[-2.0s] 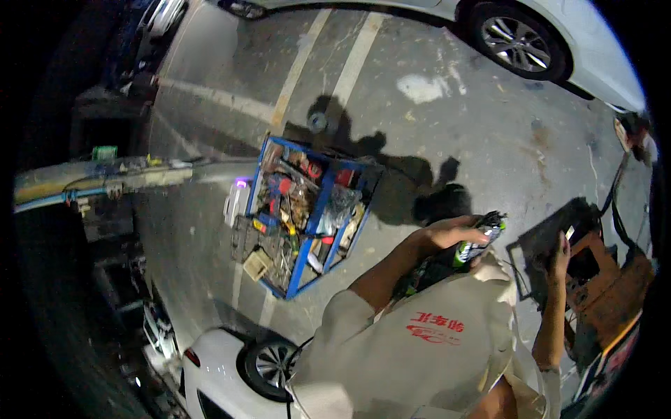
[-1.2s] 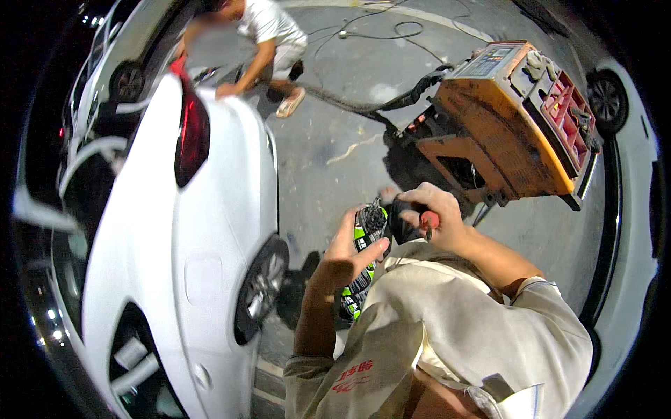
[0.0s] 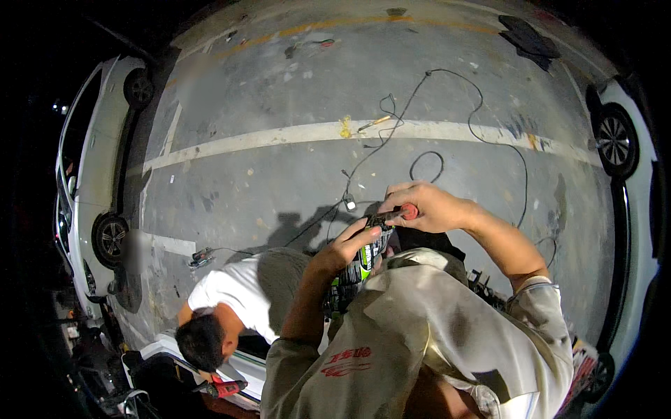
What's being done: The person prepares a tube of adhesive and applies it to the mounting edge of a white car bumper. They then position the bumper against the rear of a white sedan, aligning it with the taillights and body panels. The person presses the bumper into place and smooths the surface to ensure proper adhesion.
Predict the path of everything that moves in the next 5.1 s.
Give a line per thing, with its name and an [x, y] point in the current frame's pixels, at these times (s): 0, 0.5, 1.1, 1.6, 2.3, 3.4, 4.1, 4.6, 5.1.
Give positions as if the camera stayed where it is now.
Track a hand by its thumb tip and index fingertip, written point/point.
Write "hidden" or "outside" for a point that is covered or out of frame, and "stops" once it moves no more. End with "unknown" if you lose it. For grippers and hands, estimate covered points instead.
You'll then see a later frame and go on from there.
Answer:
black and green adhesive tube: [356, 267] [307, 130] [189, 111] [130, 133] [100, 187] [88, 209] [93, 202] [96, 208] [95, 201]
red and black screwdriver: [407, 212] [296, 72] [170, 112] [118, 155] [95, 207] [85, 229] [91, 221] [95, 227] [93, 220]
left hand: [376, 230]/[382, 222] [309, 103]/[303, 109] [193, 101]/[189, 107] [134, 129]/[122, 139] [100, 182]/[97, 195] [85, 208]/[87, 219] [88, 200]/[92, 211] [93, 208]/[96, 218] [90, 199]/[95, 209]
right hand: [392, 224]/[389, 212] [295, 80]/[288, 80] [168, 113]/[175, 118] [124, 122]/[127, 122] [95, 185]/[93, 188] [83, 214]/[80, 216] [84, 207]/[82, 211] [88, 212]/[86, 217] [86, 204]/[84, 209]

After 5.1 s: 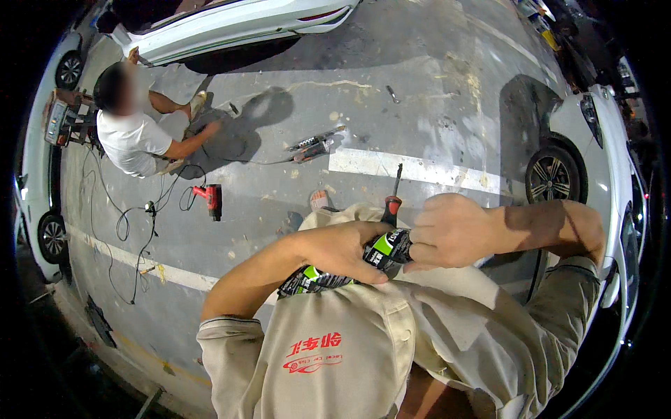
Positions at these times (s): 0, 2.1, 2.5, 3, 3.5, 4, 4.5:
black and green adhesive tube: [351, 267] [349, 205] [348, 192] [339, 186] [343, 187] stops
red and black screwdriver: [393, 202] [303, 156] [292, 160] [287, 146] [287, 152] [300, 142] [317, 122]
small black adhesive applicator: hidden [386, 206] [370, 187] [362, 178] [368, 179] [374, 174] [380, 169]
left hand: [381, 284]/[393, 241] [352, 221]/[334, 174] [354, 213]/[326, 169] [351, 203]/[324, 158] [354, 198]/[328, 163] [352, 202]/[333, 157] [360, 191]/[352, 152]
right hand: [417, 269]/[432, 250] [380, 183]/[375, 225] [374, 159]/[370, 200] [373, 162]/[364, 193] [376, 162]/[362, 188] [373, 178]/[372, 187] [392, 158]/[381, 188]

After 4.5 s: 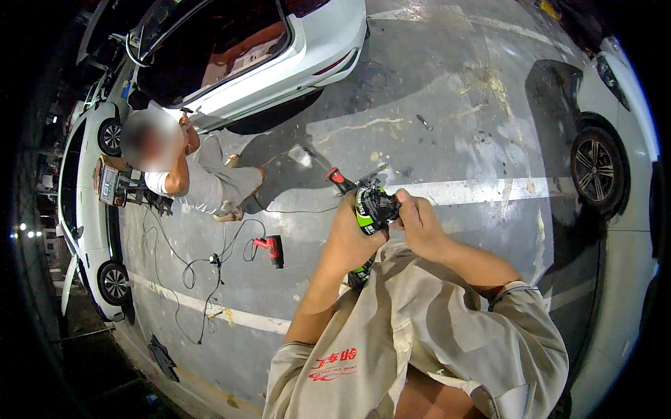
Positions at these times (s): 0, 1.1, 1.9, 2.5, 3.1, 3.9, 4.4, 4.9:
black and green adhesive tube: [369, 225] [343, 231] [441, 112] [465, 38] [419, 38] [405, 54] stops
red and black screwdriver: [335, 176] [354, 189] [442, 95] [464, 36] [401, 46] hidden hidden hidden
small black adhesive applicator: [392, 207] [429, 97] [493, 66] [502, 30] outside [382, 16] [365, 5] [356, 7]
white rear car bumper: [285, 87] [285, 87] [285, 87] [285, 87] [285, 87] [285, 87] [320, 83] [331, 93]
left hand: [382, 229]/[370, 196] [346, 225]/[360, 191] [439, 102]/[440, 99] [465, 36]/[459, 36] [412, 36]/[403, 44] [394, 54]/[390, 57] [360, 1]/outside [361, 14]/[359, 13]
right hand: [399, 196]/[398, 223] [435, 99]/[448, 111] [496, 73]/[503, 75] [506, 33]/[510, 34] outside [383, 12]/[383, 16] [365, 1]/[359, 3] [358, 1]/[350, 6]

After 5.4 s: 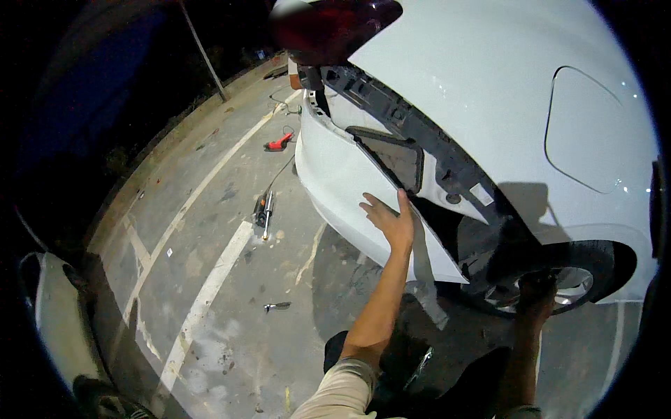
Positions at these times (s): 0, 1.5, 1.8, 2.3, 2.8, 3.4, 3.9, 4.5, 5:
small black adhesive applicator: [536, 285] [520, 321] [507, 329] [485, 247] [463, 238] [463, 266] [470, 275] [488, 331] [517, 281]
white rear car bumper: [356, 204] [359, 187] [362, 199] [363, 207] [355, 190] [362, 189] [362, 189] [369, 192] [371, 203]
left hand: [402, 192]/[366, 197] [365, 209]/[372, 189] [369, 198]/[379, 158] [368, 186]/[367, 147] [372, 178]/[367, 151] [391, 125]/[353, 72] [413, 177]/[409, 121] [439, 270]/[477, 257] [454, 238]/[480, 224]
right hand: [547, 277]/[541, 265] [547, 337]/[530, 318] [519, 345]/[515, 329] [504, 246]/[488, 231] [479, 237]/[473, 227] [482, 280]/[485, 261] [487, 295]/[473, 281] [491, 353]/[477, 340] [519, 310]/[504, 292]

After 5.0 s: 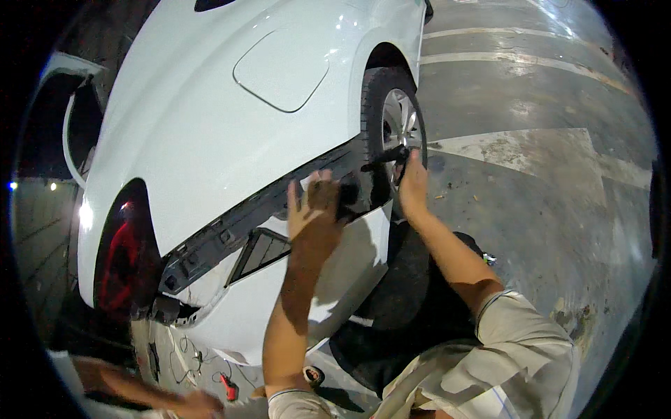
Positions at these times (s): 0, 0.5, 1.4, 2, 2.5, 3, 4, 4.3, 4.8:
small black adhesive applicator: [390, 156] [425, 181] [348, 161] [345, 163] [341, 162] [327, 177] [336, 172] [348, 164] [313, 180]
white rear car bumper: [304, 288] [303, 286] [301, 291] [302, 290] [302, 292] [298, 293] [298, 290] [302, 286] [288, 294]
left hand: [347, 212]/[337, 185] [391, 225]/[382, 207] [208, 289]/[179, 293] [212, 285]/[180, 291] [211, 288]/[182, 292] [209, 286]/[183, 292] [213, 284]/[186, 291] [215, 284]/[190, 288] [214, 284]/[190, 286]
right hand: [414, 152]/[399, 169] [444, 177]/[429, 194] [353, 159]/[363, 162] [348, 173]/[356, 162] [347, 171]/[351, 164] [332, 185]/[333, 171] [351, 175]/[350, 171] [359, 170]/[362, 166] [321, 185]/[324, 181]

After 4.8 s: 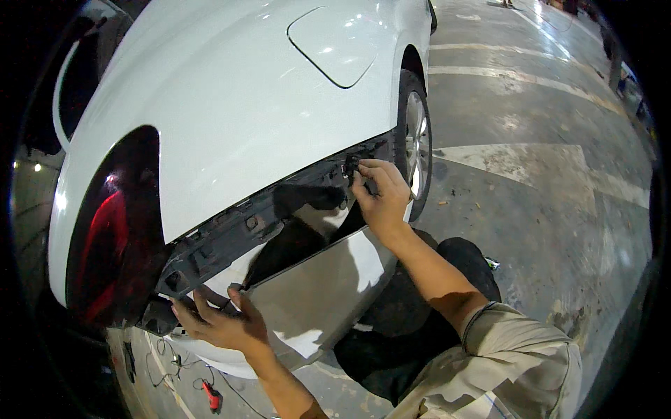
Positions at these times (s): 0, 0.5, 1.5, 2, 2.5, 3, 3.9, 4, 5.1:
small black adhesive applicator: [352, 168] [324, 177] [227, 226] [210, 246] [194, 264] [269, 261] hidden hidden hidden
white rear car bumper: [309, 299] [290, 309] [263, 334] [262, 339] [286, 327] [324, 313] [343, 308] [344, 312] [349, 304]
left hand: [225, 287]/[193, 288] [228, 288]/[195, 288] [237, 290]/[211, 297] [234, 290]/[210, 304] [222, 295]/[206, 310] [212, 305]/[186, 314] [215, 345]/[189, 344] [224, 343]/[197, 340] [238, 341]/[201, 339]
right hand: [360, 174]/[366, 170] [333, 184]/[338, 179] [240, 228]/[240, 223] [210, 282]/[199, 268] [223, 287]/[212, 279] [279, 263]/[279, 253] [536, 360]/[538, 362] [534, 371]/[536, 373] [486, 276]/[488, 275]

